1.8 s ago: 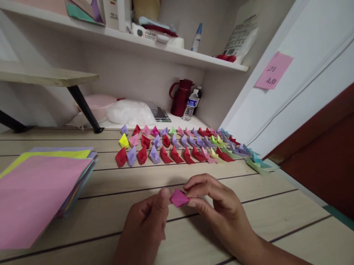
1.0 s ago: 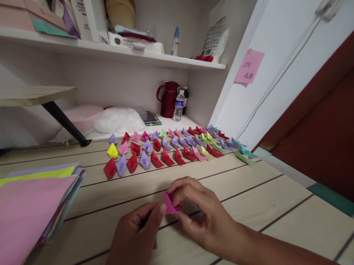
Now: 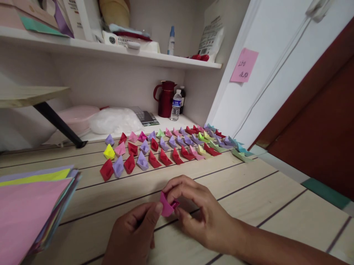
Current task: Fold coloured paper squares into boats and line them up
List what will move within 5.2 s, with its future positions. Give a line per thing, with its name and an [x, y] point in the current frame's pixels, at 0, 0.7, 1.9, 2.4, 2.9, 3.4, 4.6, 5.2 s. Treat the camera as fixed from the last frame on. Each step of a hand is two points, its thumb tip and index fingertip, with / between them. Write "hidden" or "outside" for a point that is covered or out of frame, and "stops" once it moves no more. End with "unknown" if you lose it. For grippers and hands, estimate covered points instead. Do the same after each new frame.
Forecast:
right hand: [183, 214]/[168, 210] [182, 215]/[171, 210] [183, 209]/[168, 207] [178, 202]/[166, 203] [170, 200]/[165, 200] [172, 201]/[173, 204] [173, 205]/[172, 200] [171, 206]/[174, 206]

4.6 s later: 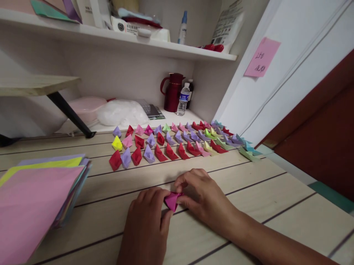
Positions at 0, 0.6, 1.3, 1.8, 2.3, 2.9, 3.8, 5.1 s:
magenta origami paper boat: [173, 201] [173, 202] [172, 204] [171, 213] [174, 218] [179, 215] [175, 213] [179, 211]
left hand: [163, 208]/[171, 196] [164, 209]/[171, 200] [167, 210]/[173, 193] [165, 213]/[170, 207] [168, 221]/[173, 213] [170, 218]/[172, 214] [168, 218]/[169, 216] [170, 216]/[183, 208]
right hand: [178, 197]/[178, 192] [177, 198]/[179, 198] [175, 201]/[173, 203] [173, 210]/[175, 212] [174, 217]/[177, 217] [180, 212]/[178, 215] [180, 209]/[180, 214] [181, 204]/[180, 205]

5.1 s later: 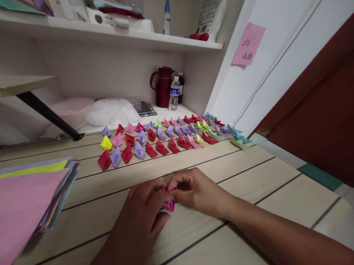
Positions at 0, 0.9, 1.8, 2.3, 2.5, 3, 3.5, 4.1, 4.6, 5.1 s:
magenta origami paper boat: [169, 204] [165, 203] [166, 195] [160, 187] [161, 188] [161, 192] [163, 194] [166, 190] [161, 196] [163, 193]
left hand: [160, 210]/[172, 201] [163, 207]/[164, 210] [162, 198]/[156, 202] [156, 191]/[149, 197] [158, 192]/[153, 201] [157, 199]/[157, 206] [160, 198]/[157, 205] [158, 196]/[155, 205] [162, 197]/[153, 183] [147, 178]/[144, 170]
right hand: [170, 198]/[170, 198] [170, 200]/[169, 205] [167, 189]/[173, 203] [162, 202]/[160, 170] [165, 199]/[166, 184] [167, 196]/[167, 201] [164, 197]/[168, 202] [163, 198]/[160, 183] [168, 200]/[169, 200] [169, 202]/[172, 196]

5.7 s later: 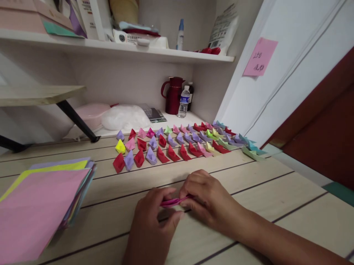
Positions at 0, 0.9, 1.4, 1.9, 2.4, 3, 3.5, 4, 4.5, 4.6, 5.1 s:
magenta origami paper boat: [174, 202] [177, 205] [180, 207] [179, 205] [180, 201] [181, 200] [186, 212] [185, 188] [184, 197] [184, 200] [183, 201]
right hand: [181, 201]/[183, 204] [195, 175]/[190, 205] [182, 202]/[189, 214] [186, 197]/[185, 216] [178, 227]/[179, 225] [175, 230]/[177, 224] [178, 216]/[183, 236] [187, 180]/[184, 210] [183, 193]/[186, 218] [181, 197]/[185, 221] [182, 200]/[189, 226]

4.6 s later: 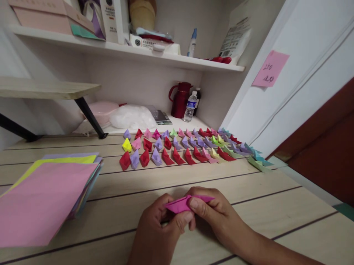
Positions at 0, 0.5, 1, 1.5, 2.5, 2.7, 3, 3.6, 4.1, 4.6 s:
magenta origami paper boat: [188, 203] [187, 204] [190, 201] [191, 187] outside outside [212, 257] [183, 205] [180, 203] [181, 199]
left hand: [191, 213]/[186, 221] [191, 212]/[186, 227] [180, 195]/[195, 227] [171, 188]/[184, 196] outside/[212, 259] outside [203, 247]/[204, 261] [175, 198]/[174, 211] [185, 209]/[182, 203] [178, 200]/[181, 196]
right hand: [188, 198]/[190, 223] [189, 201]/[194, 228] [192, 197]/[200, 229] [189, 192]/[191, 204] [194, 178]/[191, 176] [192, 181]/[189, 181] [190, 183]/[187, 184] [185, 210]/[181, 179] [181, 207]/[189, 209] [181, 204]/[186, 208]

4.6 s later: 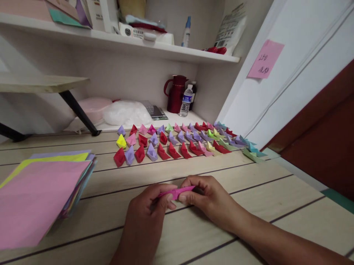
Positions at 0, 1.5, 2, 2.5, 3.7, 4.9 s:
magenta origami paper boat: [176, 193] [173, 190] [168, 189] [173, 184] [171, 190] [174, 192]
left hand: [173, 194]/[176, 190] [167, 196]/[169, 181] [161, 195]/[163, 175] [161, 199]/[166, 197] [152, 194]/[163, 196] [147, 203]/[160, 206]
right hand: [176, 198]/[181, 201] [183, 190]/[183, 195] [182, 188]/[177, 194] [183, 184]/[180, 190] [183, 187]/[177, 193] [184, 193]/[179, 190]

